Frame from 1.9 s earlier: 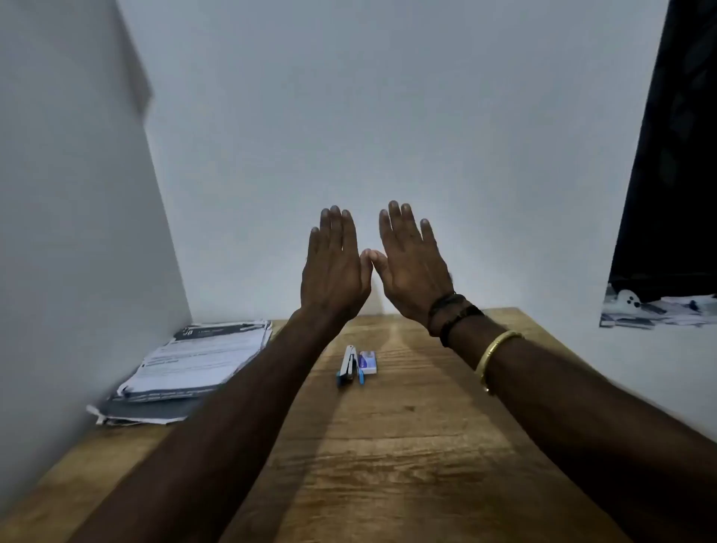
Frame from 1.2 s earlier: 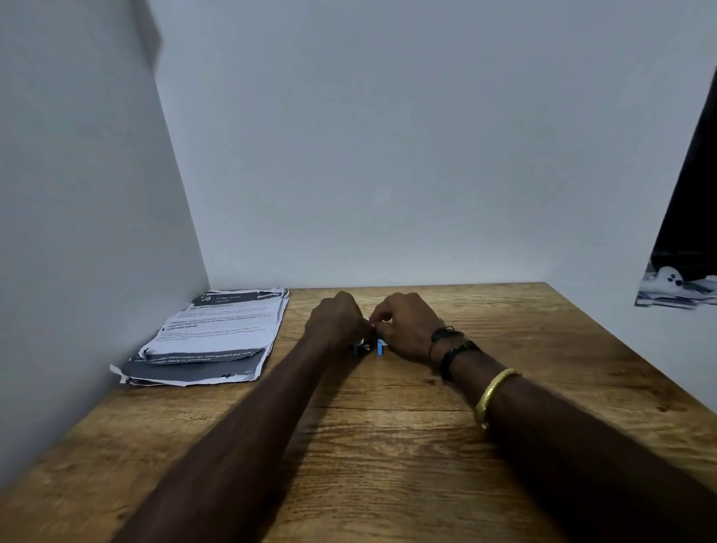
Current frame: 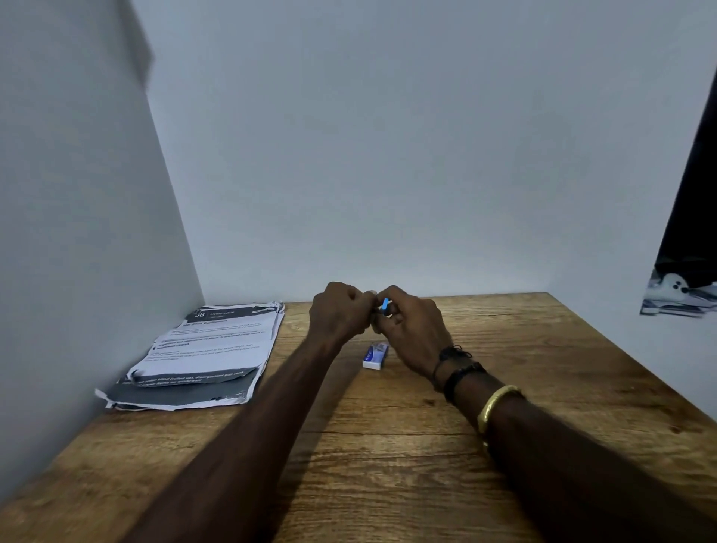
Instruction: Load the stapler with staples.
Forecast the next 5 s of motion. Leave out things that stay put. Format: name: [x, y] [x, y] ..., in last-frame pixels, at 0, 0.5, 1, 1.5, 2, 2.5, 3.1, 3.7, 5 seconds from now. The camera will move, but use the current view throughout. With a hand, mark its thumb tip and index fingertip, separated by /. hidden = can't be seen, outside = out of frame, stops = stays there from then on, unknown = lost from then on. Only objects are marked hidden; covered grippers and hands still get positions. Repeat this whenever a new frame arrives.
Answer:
small blue and white stapler: [380, 309] [376, 315] [375, 319] [372, 320] [373, 319] [376, 321] [382, 324] [379, 330] [383, 324]
left hand: [371, 291]/[370, 315] [364, 288]/[368, 317] [361, 294]/[368, 320] [359, 292]/[364, 322] [330, 312]/[339, 319] [365, 318]/[364, 337] [383, 308]/[368, 334] [383, 312]/[369, 335] [374, 336]/[376, 325]
right hand: [373, 311]/[374, 304] [377, 307]/[375, 305] [376, 312]/[375, 307] [369, 310]/[368, 306] [401, 292]/[395, 293] [404, 306]/[397, 303] [389, 312]/[387, 312] [393, 316]/[389, 317] [415, 310]/[400, 309]

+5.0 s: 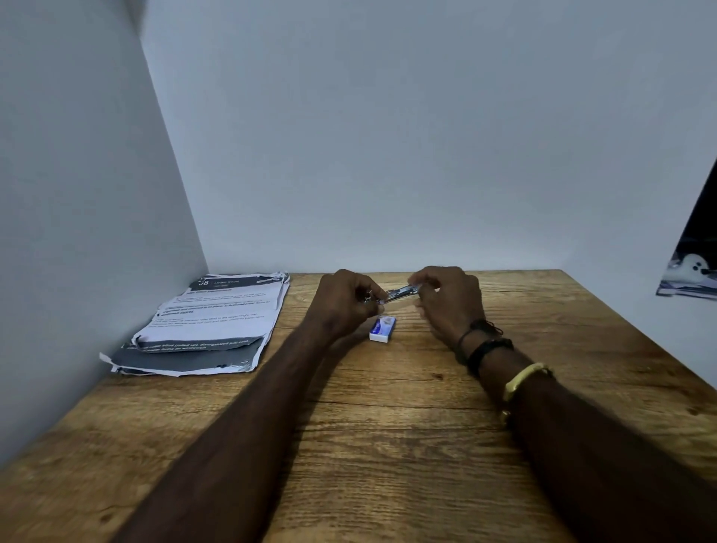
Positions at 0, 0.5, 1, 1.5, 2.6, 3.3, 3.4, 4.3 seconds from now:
small blue and white stapler: [392, 296] [388, 297] [388, 297] [388, 299] [385, 299] [369, 309] [368, 310] hidden
small blue staple box: [382, 328] [382, 328] [382, 328] [382, 328] [382, 328] [382, 328] [387, 321] [390, 282]
short strip of staples: hidden hidden hidden hidden [393, 286] [364, 351] stops
left hand: [382, 308]/[384, 297] [380, 308]/[381, 299] [379, 310]/[380, 303] [383, 309]/[384, 304] [378, 313]/[376, 306] [362, 319]/[360, 315] [361, 318]/[360, 313] [395, 283]/[385, 274]
right hand: [425, 283]/[409, 281] [414, 294]/[397, 287] [411, 294]/[396, 285] [413, 292]/[405, 290] [393, 274]/[397, 285] [358, 345]/[364, 342] [358, 330]/[366, 331] [390, 301]/[391, 265]

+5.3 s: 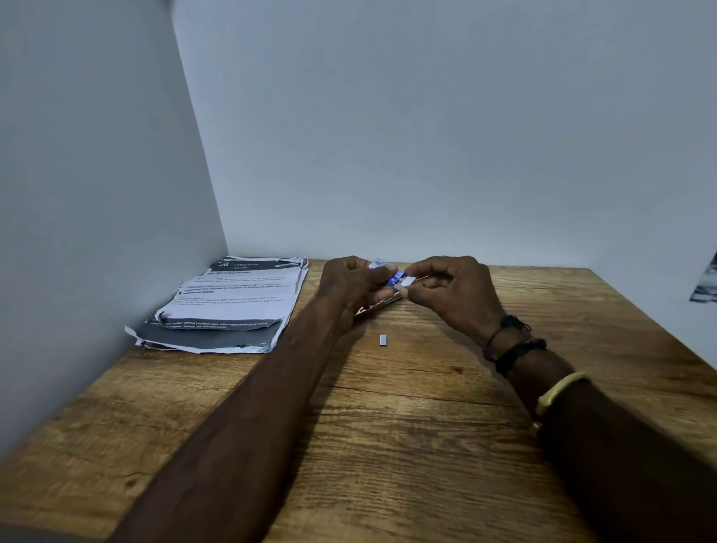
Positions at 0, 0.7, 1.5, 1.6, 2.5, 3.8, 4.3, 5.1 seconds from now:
short strip of staples: [382, 339] [382, 339] [382, 339] [382, 339] [382, 339] hidden hidden [406, 289]
short strip of staples: hidden hidden hidden hidden [415, 269] hidden hidden [411, 328]
left hand: [396, 271]/[381, 273] [395, 271]/[376, 274] [402, 276]/[379, 277] [401, 276]/[382, 277] [400, 277]/[391, 282] [387, 273]/[367, 276] [386, 273]/[363, 277] [402, 281]/[389, 284]
right hand: [403, 294]/[409, 274] [413, 282]/[413, 283] [412, 281]/[414, 288] [415, 278]/[415, 287] [427, 266]/[421, 277] [369, 335]/[381, 333] [390, 337]/[376, 338] [411, 287]/[411, 287]

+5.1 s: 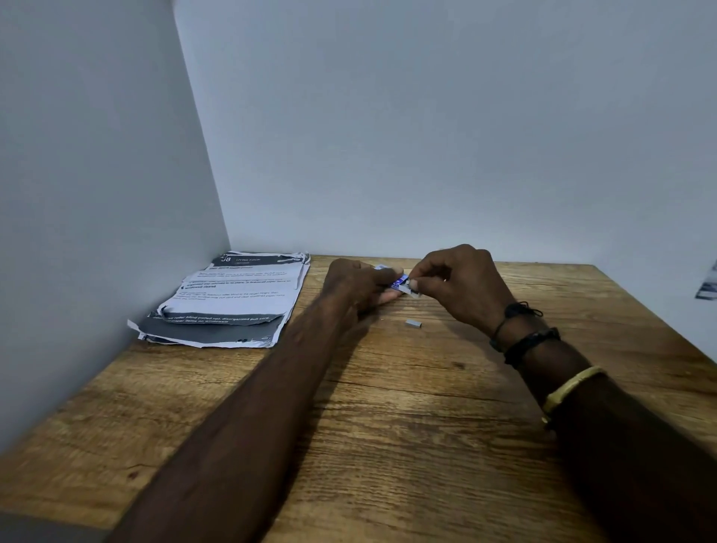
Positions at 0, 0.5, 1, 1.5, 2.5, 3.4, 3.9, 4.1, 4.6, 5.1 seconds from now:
small blue staple box: [397, 281] [399, 283] [401, 284] [402, 284] [402, 284] [400, 281] [404, 280] [404, 280] [407, 276] [425, 301]
left hand: [404, 276]/[391, 279] [404, 275]/[391, 278] [409, 275]/[387, 276] [406, 273]/[390, 276] [405, 271]/[392, 274] [401, 271]/[395, 277] [404, 269]/[400, 272] [407, 268]/[401, 271] [403, 270]/[404, 274] [381, 261]/[386, 269]
right hand: [413, 283]/[413, 283] [425, 286]/[412, 282] [421, 285]/[416, 288] [424, 285]/[413, 281] [421, 291]/[419, 287] [418, 287]/[415, 276] [415, 283]/[414, 282] [414, 283]/[417, 284] [416, 276]/[419, 258] [431, 309]/[438, 305]

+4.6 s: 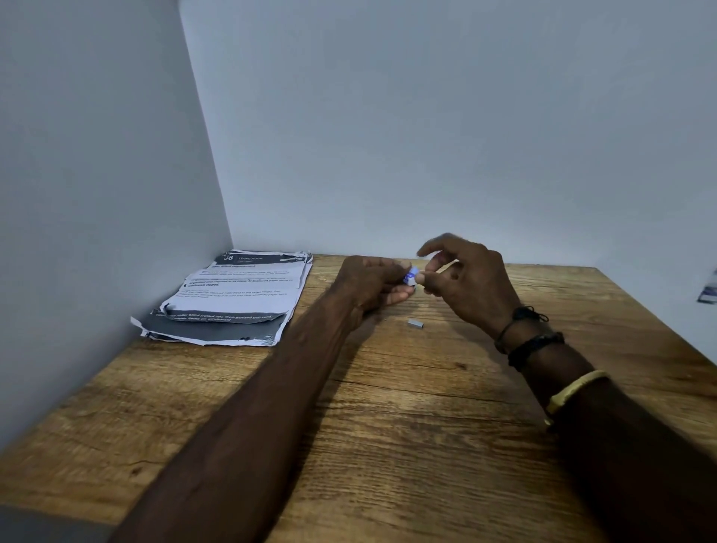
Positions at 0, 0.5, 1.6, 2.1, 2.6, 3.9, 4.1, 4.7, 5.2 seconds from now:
small blue and white stapler: hidden [391, 297] [396, 294] [408, 289] [408, 289] [415, 281] stops
small blue staple box: [410, 277] [428, 302] hidden [442, 315] stops
short strip of staples: [416, 324] [416, 324] [412, 292] [416, 286] [414, 286] hidden hidden hidden hidden
left hand: [406, 270]/[407, 274] [384, 261]/[389, 269] [394, 297]/[394, 284] [407, 289]/[410, 279] [406, 290]/[409, 282] [407, 278]/[409, 280] [403, 281]/[408, 281] [409, 286]/[414, 275] [407, 283]/[410, 296]
right hand: [419, 276]/[422, 259] [433, 309]/[440, 305] [418, 294]/[421, 297] [421, 282]/[423, 282] [420, 278]/[419, 280] [437, 280]/[433, 278] [437, 280]/[433, 279] [433, 283]/[430, 282] [431, 283]/[430, 280]

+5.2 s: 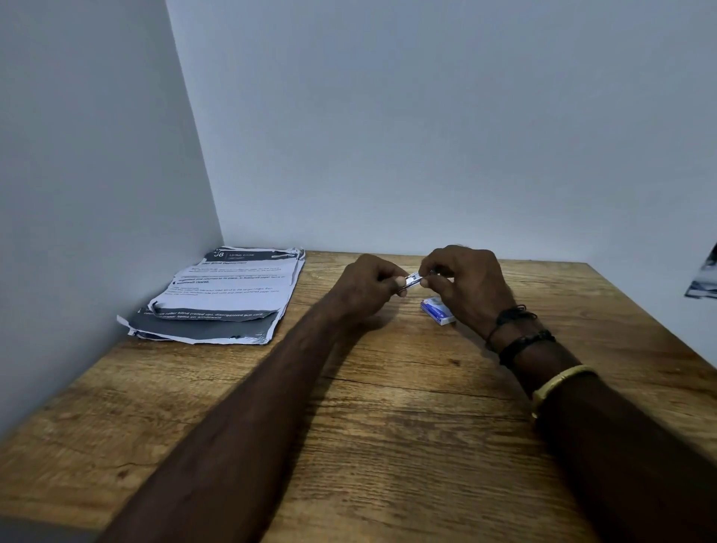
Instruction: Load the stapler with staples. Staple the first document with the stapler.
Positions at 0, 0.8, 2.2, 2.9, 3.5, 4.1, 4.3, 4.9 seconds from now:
small blue and white stapler: [410, 281] [394, 272] [403, 278] [393, 316] [402, 314] [402, 314] [402, 314] hidden
printed paper document: [225, 286] [225, 286] [225, 286] [225, 286] [225, 286] [219, 287] [225, 285] [290, 264]
left hand: [400, 279]/[404, 293] [390, 282]/[399, 281] [409, 265]/[401, 278] [364, 279]/[366, 281] [257, 275]/[265, 258] [253, 261]/[260, 246] [258, 251]/[269, 244] [248, 239]/[264, 232]
right hand: [425, 279]/[424, 276] [396, 293]/[400, 281] [404, 300]/[413, 267] [371, 289]/[371, 281] [290, 274]/[294, 272] [275, 269]/[280, 240] [283, 257]/[273, 252] [335, 221]/[331, 222]

